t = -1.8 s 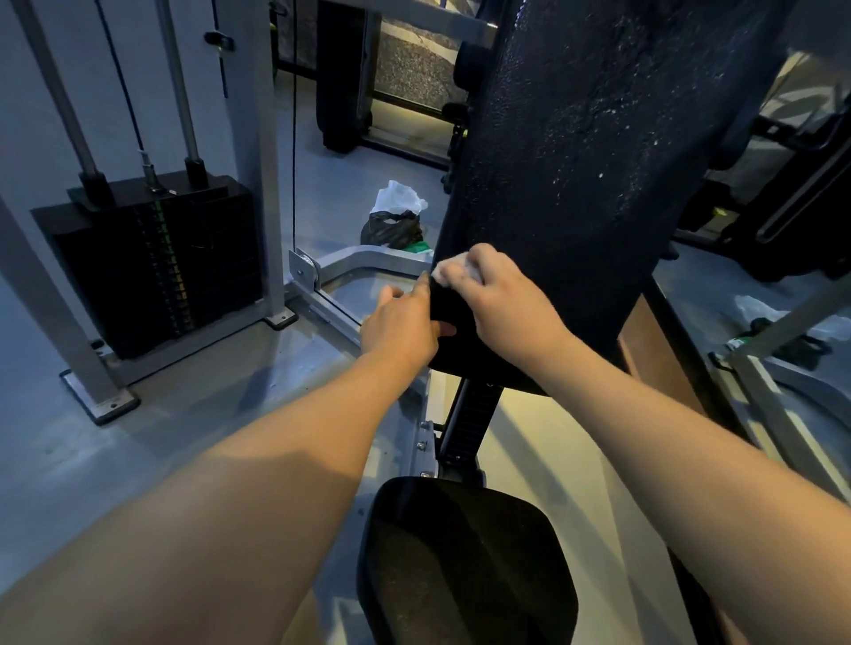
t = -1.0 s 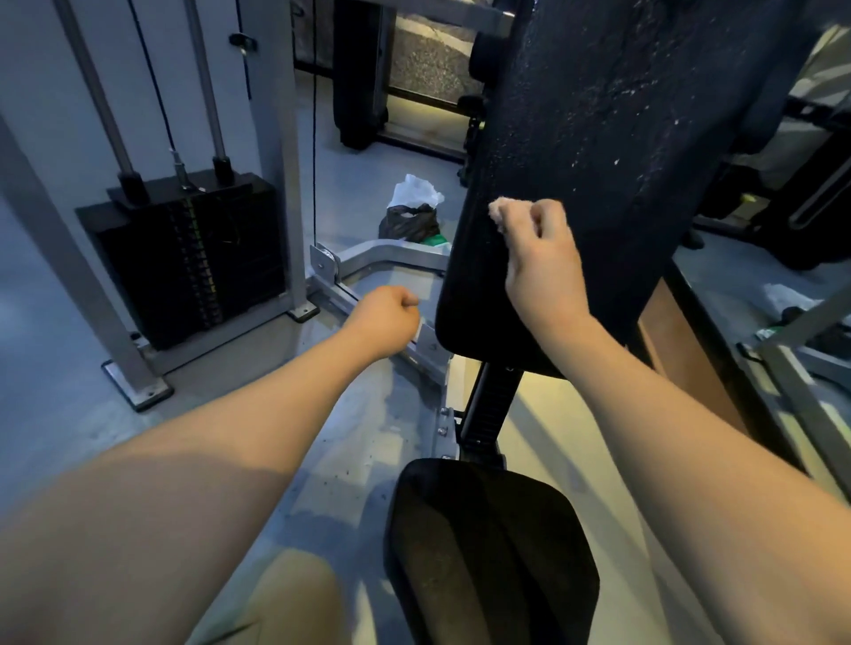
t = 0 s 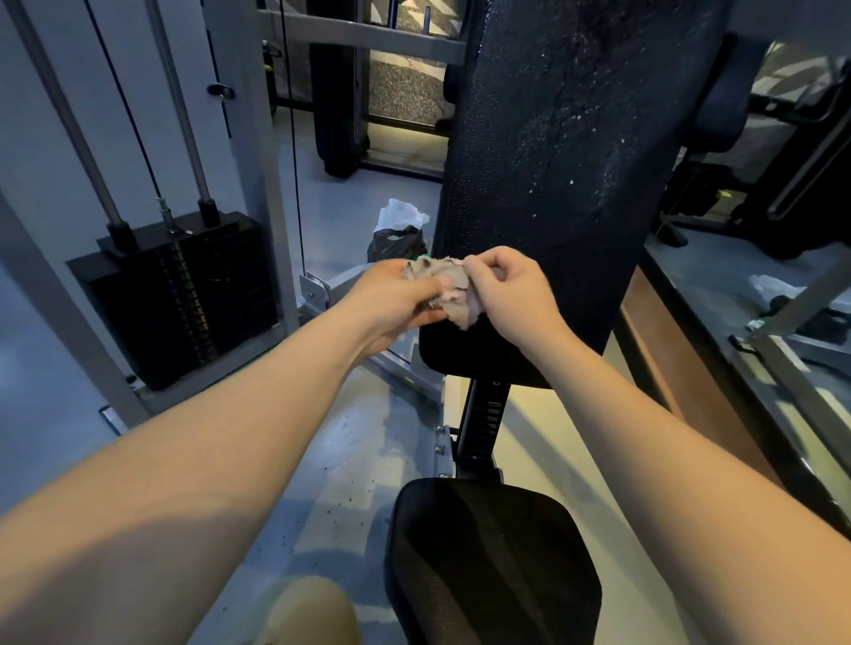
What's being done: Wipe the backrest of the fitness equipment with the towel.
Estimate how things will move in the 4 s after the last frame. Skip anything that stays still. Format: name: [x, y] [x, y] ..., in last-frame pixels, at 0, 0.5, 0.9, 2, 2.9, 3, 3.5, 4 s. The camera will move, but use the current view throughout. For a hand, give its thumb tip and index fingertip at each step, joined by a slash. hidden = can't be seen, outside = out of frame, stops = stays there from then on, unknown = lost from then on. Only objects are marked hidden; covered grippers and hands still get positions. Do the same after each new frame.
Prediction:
small crumpled beige towel: [448, 287] [452, 178] [429, 216] [416, 260] [410, 228] [411, 240] [437, 198] [407, 337]
left hand: [449, 275]/[452, 273] [458, 184]/[455, 181] [438, 220]/[433, 225] [425, 269]/[413, 285] [415, 214]/[393, 228] [407, 217]/[391, 235] [447, 201]/[442, 193] [404, 345]/[398, 354]
right hand: [471, 260]/[471, 277] [487, 276]/[505, 278] [488, 277]/[503, 278] [489, 280]/[502, 285] stops

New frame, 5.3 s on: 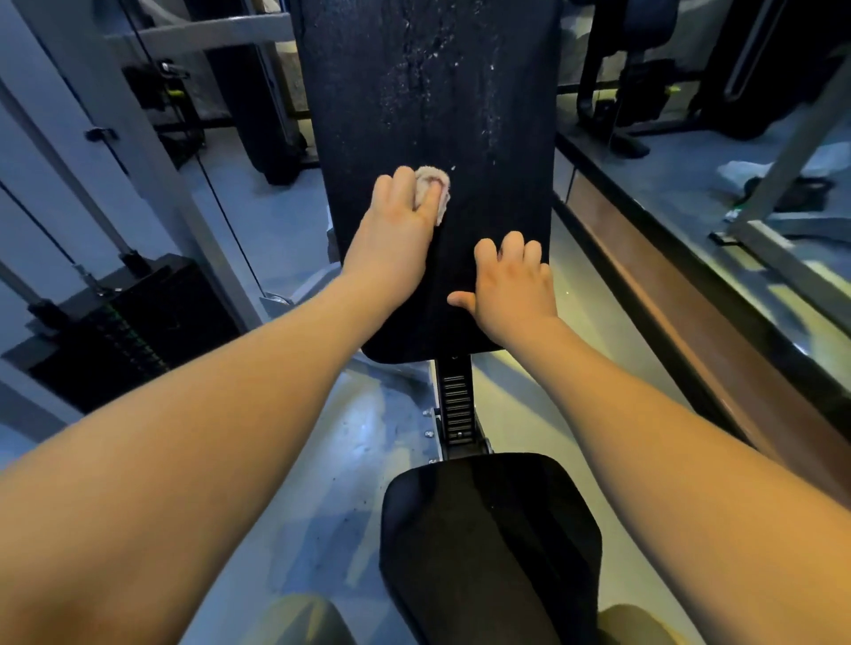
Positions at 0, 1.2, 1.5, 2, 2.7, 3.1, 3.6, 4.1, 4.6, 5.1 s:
small crumpled beige towel: [432, 190] [434, 125] [463, 184] [477, 199] [451, 226] [434, 250] [419, 239] [506, 156] [498, 136] [438, 167]
left hand: [413, 228]/[432, 175] [413, 175]/[427, 120] [439, 211]/[465, 169] [440, 218]/[467, 191] [421, 242]/[438, 218] [411, 263]/[445, 225] [381, 227]/[404, 202] [399, 267]/[364, 124] stops
right hand: [449, 293]/[486, 260] [451, 293]/[488, 262] [453, 296]/[490, 263] [456, 297]/[489, 259] [460, 299]/[489, 263] [460, 287]/[483, 277] [415, 244]/[430, 213] [530, 162]/[513, 133] [501, 148]/[505, 112] [444, 178]/[442, 152]

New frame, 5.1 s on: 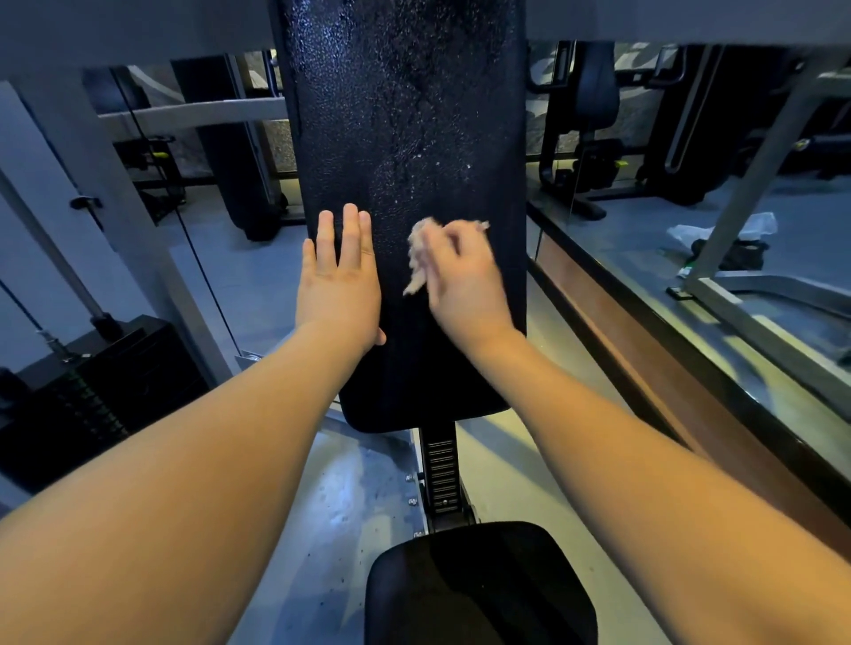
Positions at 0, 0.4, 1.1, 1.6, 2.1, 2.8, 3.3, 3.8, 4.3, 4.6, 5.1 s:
small crumpled beige towel: [423, 250] [433, 252] [465, 175] [383, 225] [389, 204] [373, 229] [468, 131] [418, 138] [371, 148] [410, 148] [424, 145]
right hand: [429, 260]/[426, 236] [436, 261]/[432, 240] [470, 181]/[481, 157] [400, 225]/[395, 199] [403, 198]/[392, 178] [387, 231]/[370, 207] [484, 138]/[483, 112] [431, 161]/[427, 132] [383, 161]/[373, 141] [420, 146]/[412, 123] [438, 156]/[434, 122]

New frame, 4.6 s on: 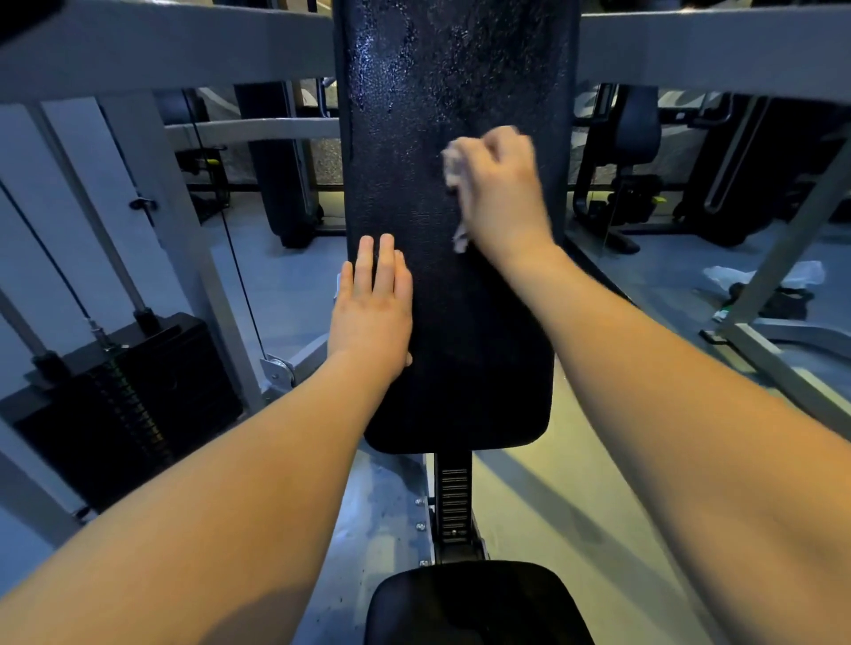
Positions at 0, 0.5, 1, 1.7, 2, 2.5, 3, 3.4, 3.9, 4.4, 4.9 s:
small crumpled beige towel: [455, 180] [468, 177] [505, 227] [576, 181] [567, 185] [568, 249] [564, 279] [569, 290] [561, 216] [564, 168] [553, 166]
left hand: [404, 355]/[389, 249] [407, 354]/[389, 249] [412, 359]/[394, 251] [466, 340]/[499, 218] [467, 338]/[497, 219] [466, 338]/[498, 219] [468, 340]/[497, 220] [466, 340]/[495, 220] stops
right hand: [465, 178]/[459, 156] [481, 188]/[480, 156] [516, 248]/[519, 218] [599, 168]/[600, 149] [578, 173]/[564, 175] [571, 252]/[561, 269] [562, 281]/[555, 289] [572, 291]/[548, 292] [567, 226]/[571, 197] [572, 171]/[573, 153] [566, 180]/[552, 158]

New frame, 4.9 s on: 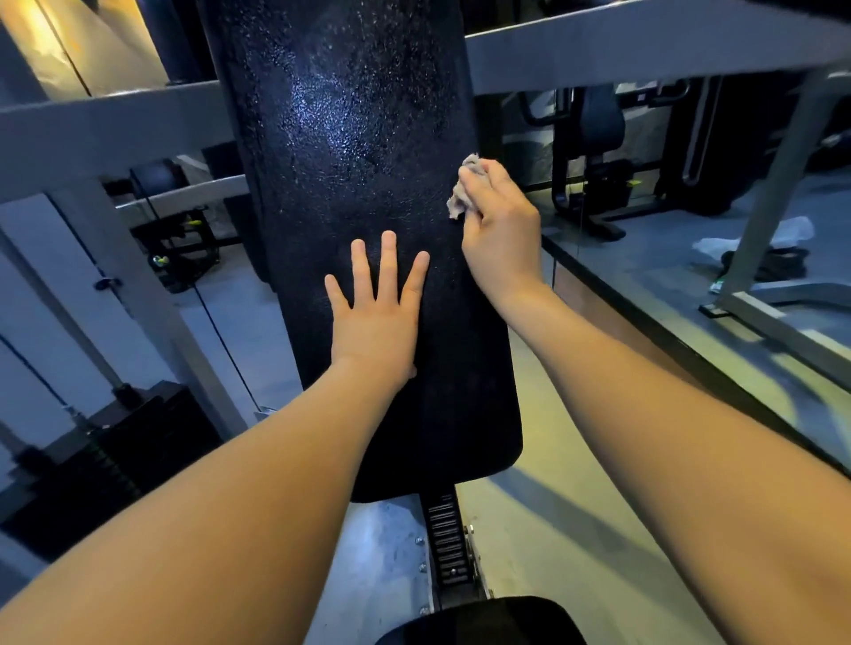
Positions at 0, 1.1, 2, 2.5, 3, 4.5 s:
small crumpled beige towel: [464, 188] [402, 220] [355, 275] [249, 299] [306, 173] [249, 158]
left hand: [414, 369]/[415, 249] [354, 388]/[312, 282] [342, 365]/[309, 302] [258, 302]/[223, 269] [307, 233]/[321, 200] [236, 150]/[259, 172]
right hand: [480, 200]/[463, 180] [404, 207]/[406, 182] [353, 265]/[348, 233] [311, 257]/[317, 283] [331, 279]/[360, 260] [329, 276]/[357, 257]

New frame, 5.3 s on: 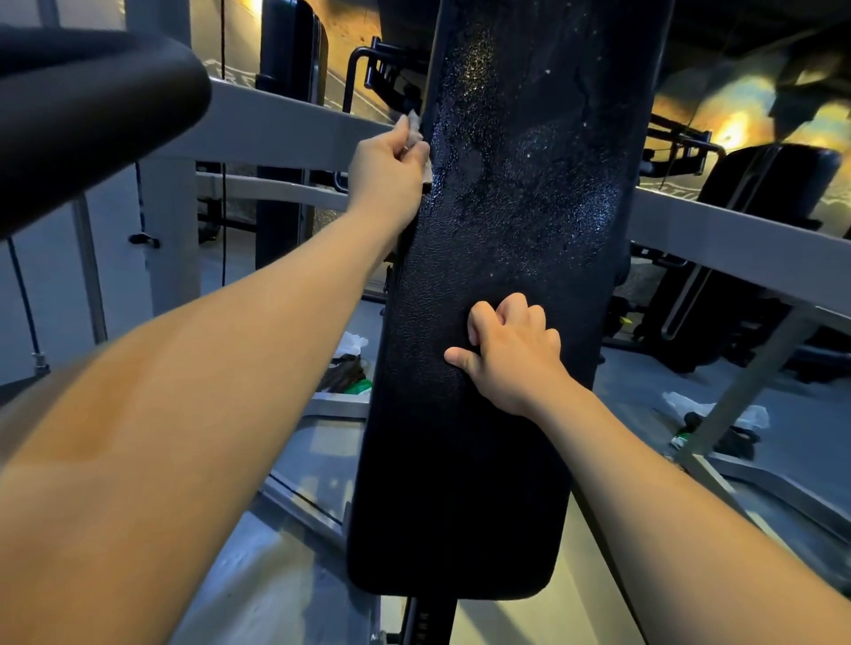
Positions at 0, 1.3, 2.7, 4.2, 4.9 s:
small crumpled beige towel: [418, 144] [417, 212] [397, 190] [456, 281] [449, 231]
left hand: [422, 148]/[406, 122] [408, 232]/[414, 198] [401, 200]/[408, 187] [410, 293]/[446, 272] [411, 252]/[437, 216]
right hand: [444, 348]/[478, 339] [447, 344]/[477, 339] [454, 372]/[478, 349] [458, 377]/[480, 350] [459, 378]/[481, 348]

